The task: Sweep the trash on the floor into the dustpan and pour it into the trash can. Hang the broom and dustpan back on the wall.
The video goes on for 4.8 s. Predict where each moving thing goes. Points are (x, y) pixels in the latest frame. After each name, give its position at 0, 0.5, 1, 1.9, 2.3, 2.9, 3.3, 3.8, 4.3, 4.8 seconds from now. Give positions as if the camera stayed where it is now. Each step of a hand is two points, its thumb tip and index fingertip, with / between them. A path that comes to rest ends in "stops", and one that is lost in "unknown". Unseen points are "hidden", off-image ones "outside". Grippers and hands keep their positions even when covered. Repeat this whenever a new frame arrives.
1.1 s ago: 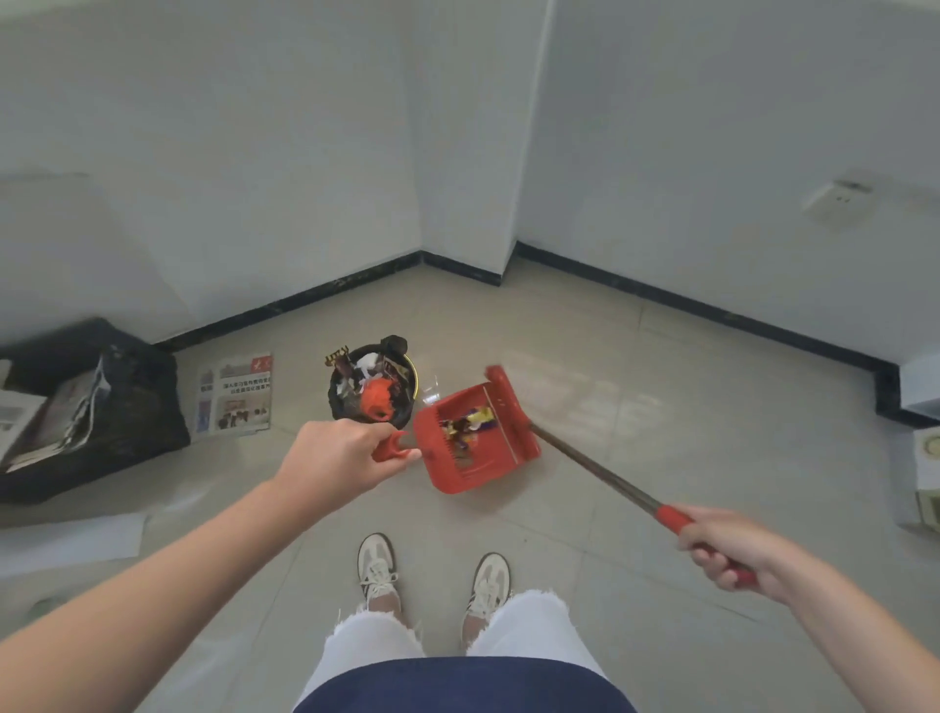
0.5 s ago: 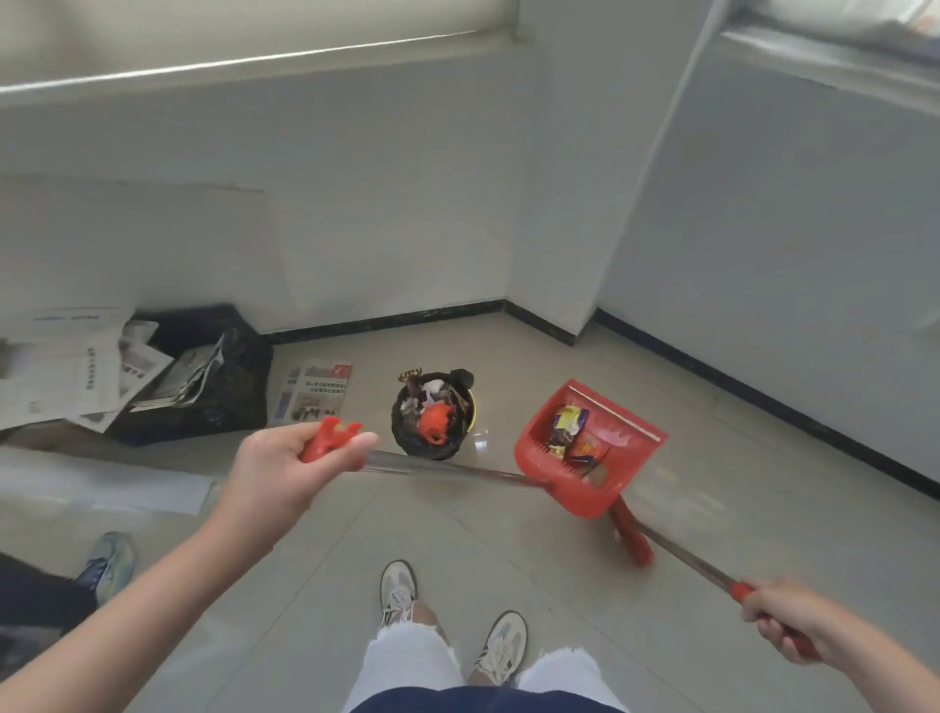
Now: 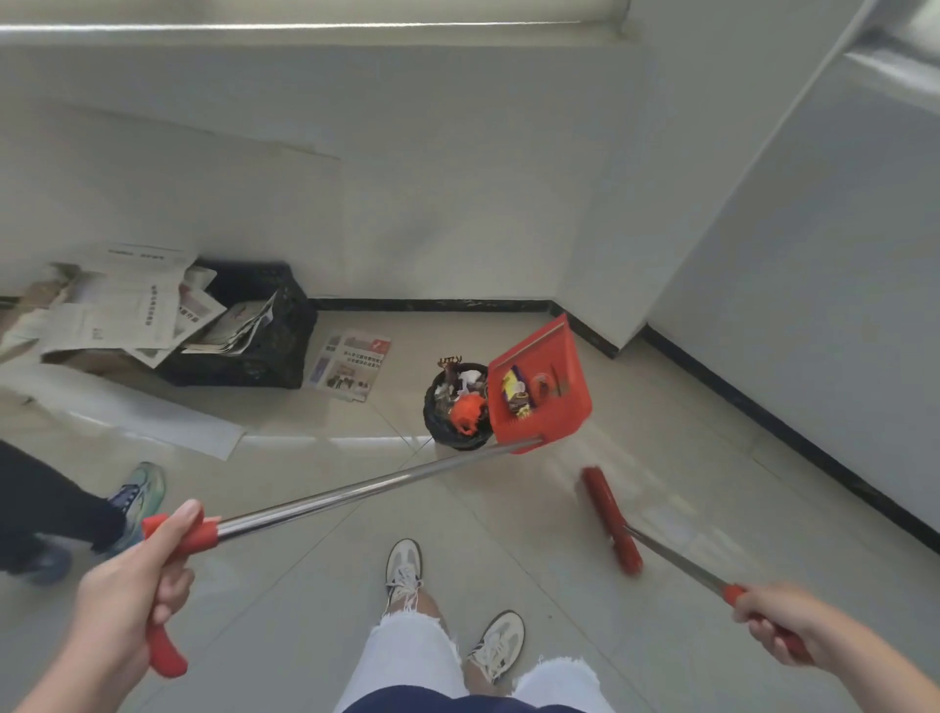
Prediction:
red long-handled dustpan: (540, 415) (484, 414) (450, 392) (443, 351) (464, 324) (523, 292) (712, 370) (728, 331) (768, 244) (702, 318)
red broom with metal handle: (654, 545) (573, 474) (516, 503) (525, 525) (526, 522) (578, 514) (702, 515) (783, 415) (811, 363) (778, 273)
bunch of snack wrappers: (523, 391) (445, 425) (428, 418) (482, 399) (482, 399) (482, 399) (482, 399) (482, 399) (482, 399) hidden
left hand: (199, 506)/(211, 546) (171, 604)/(171, 633) (262, 654)/(275, 671) (307, 639)/(314, 658) (313, 627)/(321, 651) (249, 562)/(239, 620) (416, 286)/(415, 333) (687, 290)/(644, 288) (719, 227)/(691, 227) (728, 313)/(713, 302)
right hand: (750, 639)/(742, 625) (681, 546)/(661, 508) (630, 558)/(611, 525) (637, 590)/(613, 547) (642, 587)/(618, 546) (711, 583)/(718, 586) (810, 568)/(818, 565) (859, 476)/(868, 470) (880, 408)/(886, 399) (772, 291)/(785, 281)

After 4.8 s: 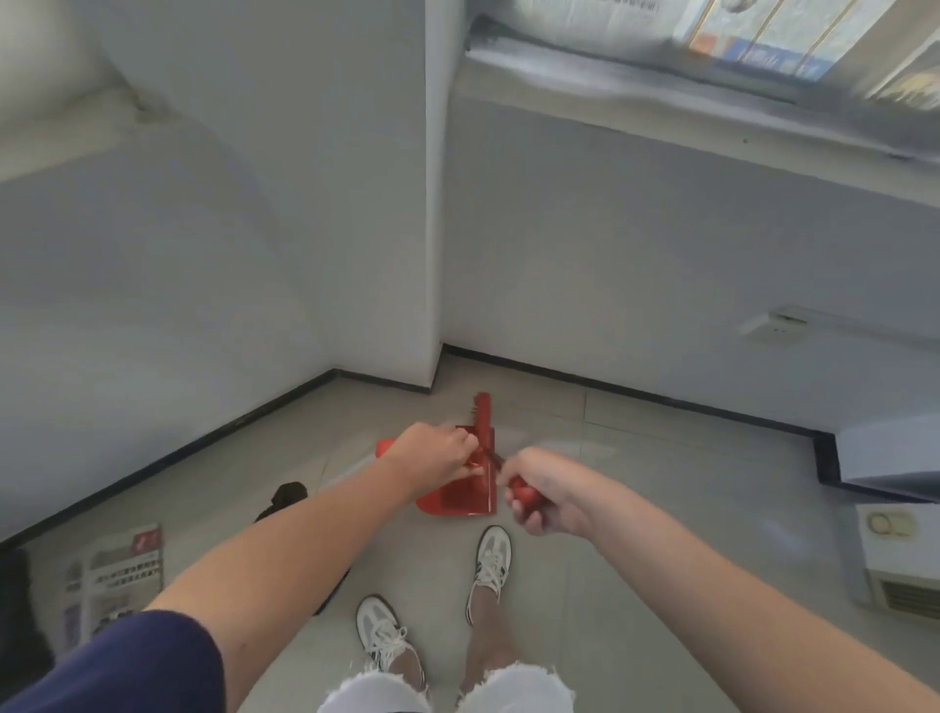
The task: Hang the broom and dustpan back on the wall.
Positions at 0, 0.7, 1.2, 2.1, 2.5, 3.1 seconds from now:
red long-handled dustpan: (455, 492) (435, 452) (417, 502) (242, 279) (223, 233) (235, 233)
red broom with metal handle: (499, 463) (439, 476) (432, 471) (290, 225) (272, 189) (284, 198)
left hand: (480, 475)/(461, 455) (441, 490)/(458, 473) (441, 473)/(442, 470) (258, 91)/(256, 100) (274, 81)/(271, 102) (300, 94)/(297, 110)
right hand: (504, 489)/(510, 487) (433, 509)/(435, 491) (427, 494)/(403, 476) outside outside outside/(241, 6)

